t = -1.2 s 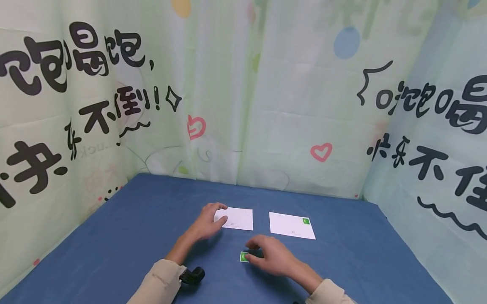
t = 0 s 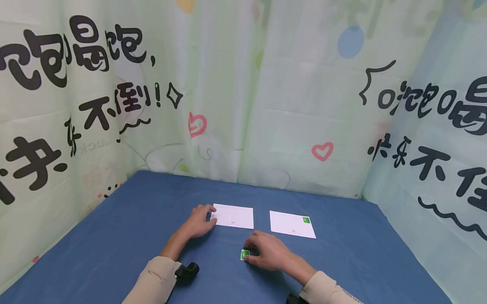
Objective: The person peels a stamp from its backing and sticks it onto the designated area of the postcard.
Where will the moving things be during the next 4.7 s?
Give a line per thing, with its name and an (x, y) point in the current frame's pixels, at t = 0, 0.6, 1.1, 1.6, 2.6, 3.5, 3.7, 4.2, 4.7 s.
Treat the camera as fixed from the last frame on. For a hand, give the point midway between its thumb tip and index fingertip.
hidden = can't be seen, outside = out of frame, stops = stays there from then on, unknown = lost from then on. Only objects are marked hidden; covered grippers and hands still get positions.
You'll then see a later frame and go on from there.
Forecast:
green postage stamp: (245, 255) (245, 255) (246, 256) (249, 256) (262, 232) (273, 221) stops
left hand: (223, 214) (222, 217) (222, 218) (223, 218) (246, 209) (259, 213) (263, 215) (272, 221) (274, 222)
right hand: (251, 252) (251, 253) (252, 255) (254, 255) (268, 234) (279, 222) stops

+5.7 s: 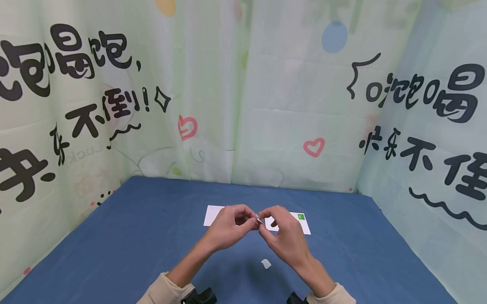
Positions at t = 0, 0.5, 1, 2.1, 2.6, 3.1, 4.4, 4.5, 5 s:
green postage stamp: (259, 221) (261, 221) (255, 218) (258, 216) (253, 213) (255, 215) (246, 214) stops
white stamp backing paper: hidden hidden hidden (263, 212) (266, 211) (259, 239) stops
left hand: (264, 220) (266, 222) (262, 218) (261, 220) (255, 216) (257, 217) (244, 212) (241, 212) (233, 211)
right hand: (267, 220) (266, 220) (261, 219) (272, 213) (275, 212) (263, 218) (255, 214) stops

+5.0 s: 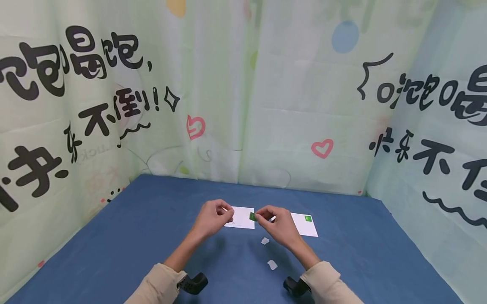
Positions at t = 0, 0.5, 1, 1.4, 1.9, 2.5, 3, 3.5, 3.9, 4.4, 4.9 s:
left hand: (240, 211) (233, 209) (231, 207) (232, 206) (231, 209) (228, 214) stops

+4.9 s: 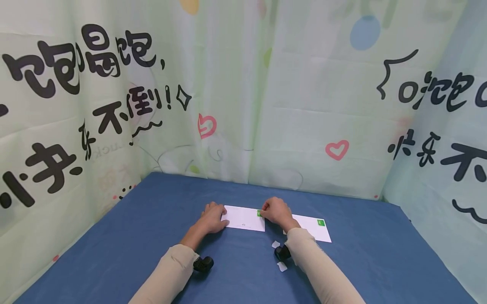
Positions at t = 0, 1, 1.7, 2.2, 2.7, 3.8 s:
right hand: (268, 212) (264, 215) (261, 218) (262, 219) (262, 221) (273, 209)

